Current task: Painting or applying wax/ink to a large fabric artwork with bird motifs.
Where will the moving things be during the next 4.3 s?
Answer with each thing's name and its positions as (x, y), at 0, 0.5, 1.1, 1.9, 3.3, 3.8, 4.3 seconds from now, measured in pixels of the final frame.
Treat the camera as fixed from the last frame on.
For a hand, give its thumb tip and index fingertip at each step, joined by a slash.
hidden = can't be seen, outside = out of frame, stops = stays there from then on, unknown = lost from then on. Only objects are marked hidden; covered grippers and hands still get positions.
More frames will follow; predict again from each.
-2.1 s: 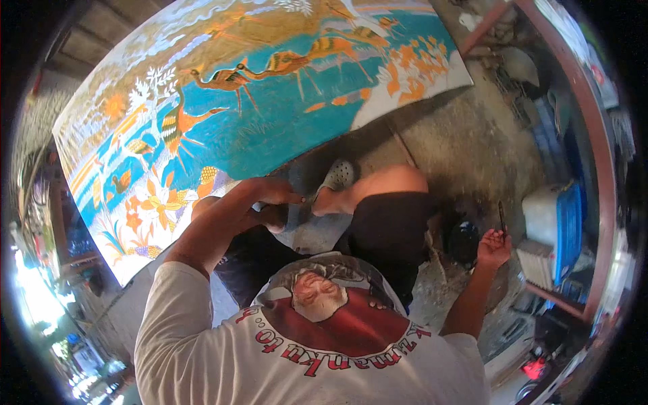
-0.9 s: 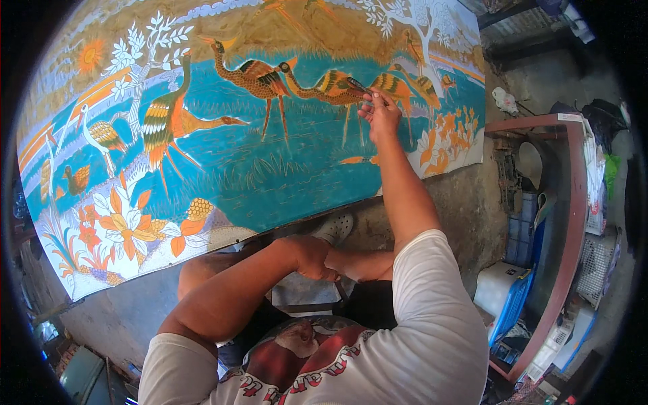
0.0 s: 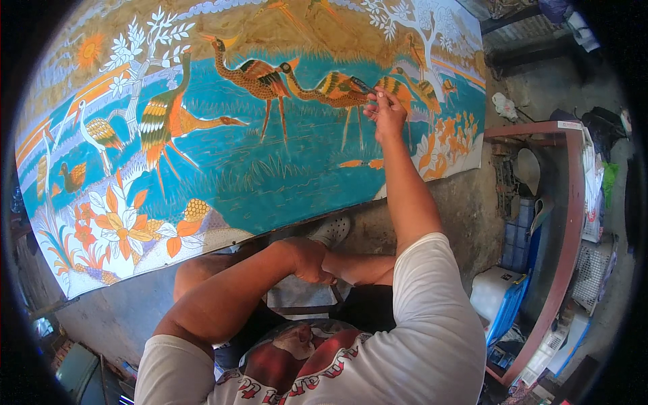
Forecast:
dark-handled brush: (368, 88) (367, 85) (363, 88) (363, 84) (341, 77) stops
right hand: (380, 93)/(377, 88) (380, 90)/(377, 85) (376, 91)/(373, 87) (376, 87)/(374, 84) (354, 81)/(351, 78) (355, 80)/(352, 76) (350, 81)/(347, 77)

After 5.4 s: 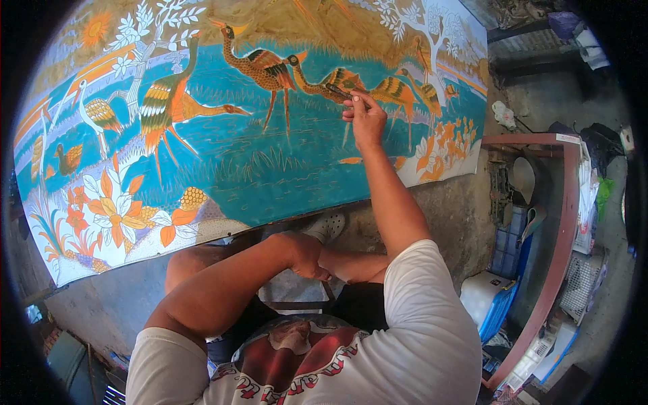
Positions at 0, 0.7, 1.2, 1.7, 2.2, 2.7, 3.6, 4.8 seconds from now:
dark-handled brush: (342, 93) (347, 89) (352, 99) (441, 231) (415, 313) (413, 323) (387, 107) (342, 85)
left hand: (329, 280)/(300, 265) (330, 280)/(300, 264) (330, 276)/(304, 263) (309, 254)/(285, 250) (252, 229)/(241, 231) (211, 285)/(200, 254) (226, 305)/(209, 274) (225, 301)/(211, 269)
right hand: (356, 97)/(352, 92) (360, 97)/(357, 91) (366, 107)/(364, 100) (457, 242)/(451, 235) (422, 312)/(419, 310) (418, 322)/(418, 320) (415, 121)/(405, 111) (358, 94)/(354, 87)

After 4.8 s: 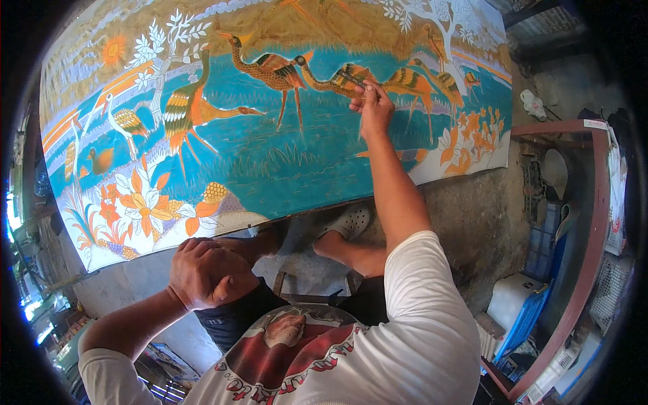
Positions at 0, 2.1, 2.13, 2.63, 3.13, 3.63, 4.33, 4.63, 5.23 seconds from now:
dark-handled brush: (353, 80) (359, 86) (359, 85) (358, 82) (413, 121) (448, 311) (452, 321) (493, 237) (363, 81)
left hand: (233, 284)/(224, 254) (235, 282)/(225, 255) (235, 282)/(225, 256) (234, 281)/(226, 255) (237, 278)/(227, 252) (244, 275)/(224, 253) (262, 279)/(236, 262) (319, 285)/(303, 267) (346, 280)/(323, 261)
right hand: (369, 87)/(365, 81) (371, 90)/(367, 88) (371, 89)/(367, 87) (371, 84)/(367, 82) (437, 134)/(432, 129) (465, 308)/(459, 300) (462, 325)/(460, 320) (501, 260)/(498, 246) (378, 84)/(375, 81)

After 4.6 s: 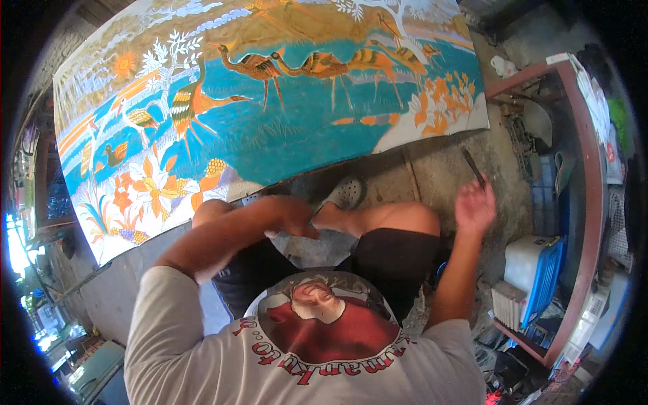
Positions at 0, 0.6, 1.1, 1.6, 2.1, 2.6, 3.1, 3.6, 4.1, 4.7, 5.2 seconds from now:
dark-handled brush: (474, 168) (328, 64) (328, 62) (325, 62) (327, 59) (334, 59) (327, 59) (332, 59) (333, 55) (355, 65) (468, 243)
left hand: (314, 238)/(299, 226) (336, 225)/(315, 217) (334, 227)/(314, 217) (335, 224)/(315, 215) (334, 225)/(314, 216) (334, 225)/(318, 216) (333, 224)/(314, 216) (333, 224)/(316, 214) (334, 225)/(314, 215) (332, 220)/(314, 216) (306, 212)/(302, 212)
right hand: (489, 189)/(481, 176) (340, 63)/(338, 62) (339, 61)/(337, 59) (337, 59)/(335, 59) (339, 57)/(337, 56) (345, 55)/(343, 56) (339, 57)/(336, 57) (346, 57)/(343, 57) (344, 57)/(341, 54) (367, 67)/(366, 65) (477, 235)/(475, 234)

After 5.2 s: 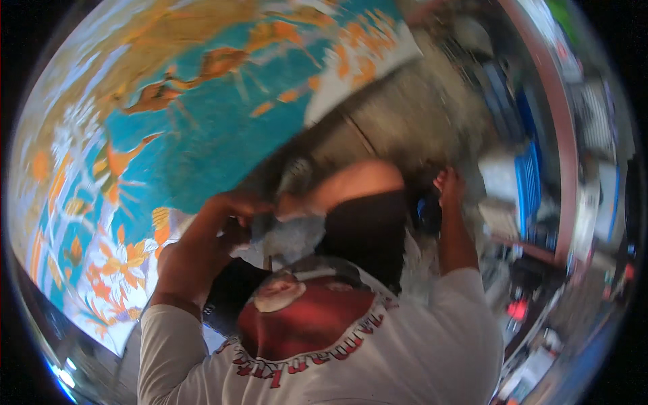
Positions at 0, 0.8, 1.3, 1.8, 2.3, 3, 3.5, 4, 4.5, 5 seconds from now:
dark-handled brush: (438, 178) (452, 223) (292, 48) (222, 49) (226, 46) (226, 48) (236, 43) (415, 141) (432, 222) (448, 228)
left hand: (264, 216)/(260, 216) (244, 221)/(236, 218) (284, 204)/(262, 208) (284, 204)/(271, 206) (285, 208)/(274, 206) (284, 207)/(272, 207) (283, 201)/(271, 207) (267, 189)/(254, 198) (221, 203)/(215, 210) (199, 266)/(180, 246)
right hand: (445, 168)/(443, 167) (458, 221)/(455, 216) (322, 50)/(315, 45) (228, 46)/(225, 43) (237, 42)/(233, 40) (235, 44)/(232, 42) (240, 39)/(239, 40) (430, 141)/(427, 141) (436, 219)/(435, 217) (453, 230)/(449, 227)

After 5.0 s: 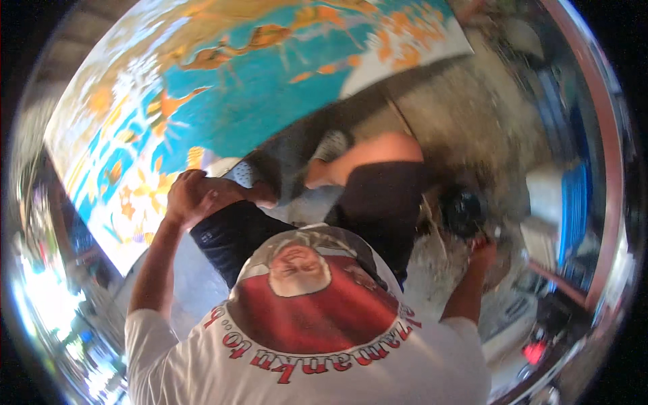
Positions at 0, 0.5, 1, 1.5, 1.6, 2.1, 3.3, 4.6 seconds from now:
dark-handled brush: (481, 234) (414, 46) (276, 25) (278, 26) (273, 28) (270, 29) (271, 34) (276, 38)
left hand: (211, 194)/(201, 174) (207, 199)/(198, 188) (197, 199)/(194, 187) stops
right hand: (486, 238)/(482, 234) (439, 56)/(426, 49) (284, 18)/(284, 20) (286, 18)/(285, 21) (282, 20)/(281, 23) (280, 22)/(279, 25) (275, 27)/(276, 29) (285, 30)/(285, 33)

